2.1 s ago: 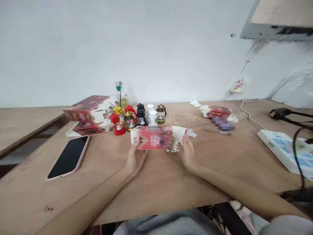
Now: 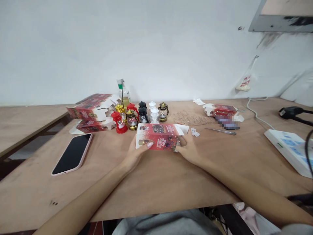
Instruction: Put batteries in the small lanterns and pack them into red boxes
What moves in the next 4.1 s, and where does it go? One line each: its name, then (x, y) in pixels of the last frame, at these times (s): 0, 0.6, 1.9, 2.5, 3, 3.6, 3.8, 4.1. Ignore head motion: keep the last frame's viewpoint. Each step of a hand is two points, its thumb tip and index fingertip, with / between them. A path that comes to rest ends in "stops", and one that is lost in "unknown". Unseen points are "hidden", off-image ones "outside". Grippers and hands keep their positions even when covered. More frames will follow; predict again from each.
red cardboard lantern box: (159, 138) (151, 130) (125, 119) (128, 119) (122, 70) (137, 81) (139, 82) (145, 87)
small shiny gold lantern: hidden (169, 130) (170, 131) (170, 130) (161, 129) (159, 131) stops
left hand: (153, 143)/(149, 132) (142, 132)/(140, 128) (114, 122)/(122, 123) (116, 121)/(126, 122) (138, 82)/(111, 62) (143, 92)/(143, 72) (145, 95)/(144, 74) (147, 97)/(144, 74)
right hand: (170, 145)/(168, 133) (172, 137)/(174, 132) (182, 127)/(185, 126) (178, 125)/(179, 121) (163, 110)/(163, 107) (165, 92)/(158, 90) (163, 94)/(156, 94) (164, 91)/(160, 96)

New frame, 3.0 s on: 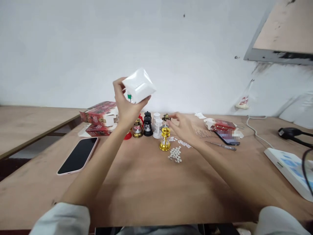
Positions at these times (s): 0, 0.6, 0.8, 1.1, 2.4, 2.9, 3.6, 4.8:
red cardboard lantern box: (138, 86) (149, 95) (150, 96) (155, 100) (158, 120) (147, 131) (91, 118) hidden
left hand: (149, 96)/(131, 80) (153, 104)/(154, 88) (154, 106)/(155, 90) (155, 108)/(155, 90) (162, 131)/(161, 116) (151, 138)/(150, 120) (95, 121)/(88, 108) unknown
right hand: (168, 121)/(168, 118) (171, 106)/(166, 104) (170, 107)/(164, 107) (171, 105)/(167, 109) (165, 124)/(164, 113) (170, 111)/(160, 108) (171, 115)/(165, 112) (162, 141)/(158, 134)

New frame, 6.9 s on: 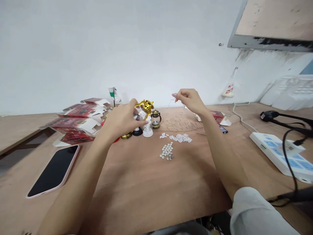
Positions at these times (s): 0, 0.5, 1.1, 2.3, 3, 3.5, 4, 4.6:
small shiny gold lantern: (142, 112) (137, 107) (133, 105) (138, 111) (128, 105) (138, 108) (139, 111) (138, 111)
left hand: (147, 122)/(137, 111) (144, 118)/(133, 105) (144, 107)/(128, 97) (146, 104)/(140, 103) (140, 100)/(129, 98) (146, 102)/(143, 103) (143, 103)/(142, 105) (138, 102)/(140, 105)
right hand: (174, 94)/(178, 103) (184, 116)/(184, 117) (178, 113)/(179, 113) (154, 116)/(151, 120) (157, 117)/(157, 120) (161, 128)/(162, 128) (163, 130)/(164, 130) (148, 110)/(151, 106)

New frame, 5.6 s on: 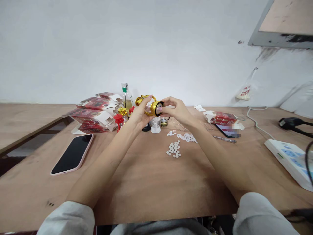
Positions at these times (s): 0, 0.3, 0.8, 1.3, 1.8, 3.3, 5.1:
small shiny gold lantern: (150, 105) (149, 104) (149, 106) (146, 107) (140, 101) (146, 103) hidden
left hand: (153, 96)/(152, 100) (153, 96)/(151, 100) (154, 97)/(152, 101) (149, 96)/(149, 101) (138, 91)/(138, 95) (144, 94)/(146, 97) unknown
right hand: (158, 109)/(159, 105) (159, 110)/(158, 104) (158, 111)/(159, 106) (161, 111)/(159, 108) (187, 134)/(181, 130) (162, 102)/(163, 103) (155, 121)/(152, 118)

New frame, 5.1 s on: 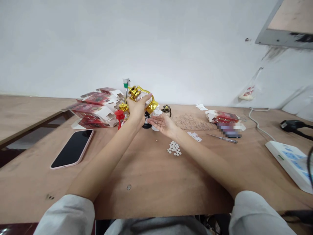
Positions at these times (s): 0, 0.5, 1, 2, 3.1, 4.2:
small shiny gold lantern: hidden (140, 103) (126, 126) (140, 132) (145, 128) (145, 128)
right hand: (157, 118)/(153, 115) (155, 130)/(151, 132) (128, 166)/(132, 150) (161, 150)/(158, 141) (167, 153)/(165, 141) (179, 134)/(175, 136)

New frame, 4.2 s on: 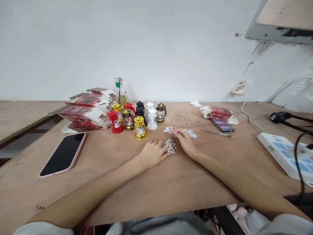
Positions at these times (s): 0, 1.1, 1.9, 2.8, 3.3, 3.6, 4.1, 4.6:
small shiny gold lantern: (140, 128) (140, 128) (140, 128) (140, 128) (138, 125) (129, 126) (149, 138) (156, 146)
left hand: (170, 154)/(164, 151) (167, 145)/(160, 146) (165, 145)/(162, 144) (157, 140)/(159, 137) (147, 137)/(152, 137) (144, 134)/(148, 135) (156, 145)/(152, 131) (160, 153)/(159, 138)
right hand: (174, 132)/(171, 135) (174, 133)/(171, 135) (174, 133)/(172, 135) (162, 152)/(164, 150) (161, 157)/(165, 154) (160, 158)/(161, 153) (160, 157)/(162, 155) (166, 149)/(166, 150)

